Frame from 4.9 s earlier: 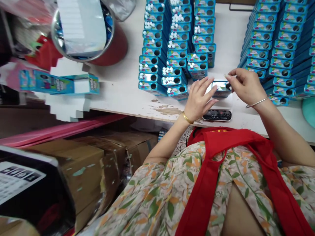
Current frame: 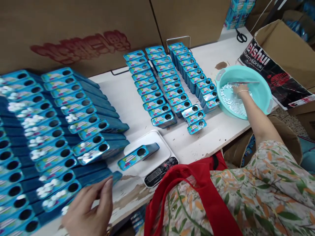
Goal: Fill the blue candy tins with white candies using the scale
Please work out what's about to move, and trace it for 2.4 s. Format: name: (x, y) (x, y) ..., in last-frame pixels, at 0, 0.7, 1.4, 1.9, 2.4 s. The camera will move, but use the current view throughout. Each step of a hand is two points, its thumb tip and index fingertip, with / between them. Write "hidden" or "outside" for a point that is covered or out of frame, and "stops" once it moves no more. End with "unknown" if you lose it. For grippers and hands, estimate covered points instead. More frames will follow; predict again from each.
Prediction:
small metal scoop: (245, 83) (225, 91) (157, 135) (141, 145) (145, 142)
left hand: (111, 182)/(114, 181) (112, 184)/(115, 180) (113, 187)/(120, 182) (137, 175)/(140, 169) (107, 196)/(104, 192)
right hand: (231, 89)/(235, 86) (222, 98)/(225, 97) (151, 142)/(156, 136) (140, 149)/(138, 151) (144, 148)/(141, 148)

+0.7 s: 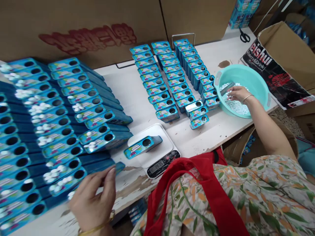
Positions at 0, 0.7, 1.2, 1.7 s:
small metal scoop: (227, 88) (164, 125) (147, 136) (150, 133)
left hand: (117, 171)/(120, 168) (118, 174)/(124, 170) (140, 166)/(143, 160) (110, 185)/(106, 181)
right hand: (224, 96)/(227, 95) (158, 130)/(163, 126) (145, 139)/(143, 141) (149, 138)/(146, 139)

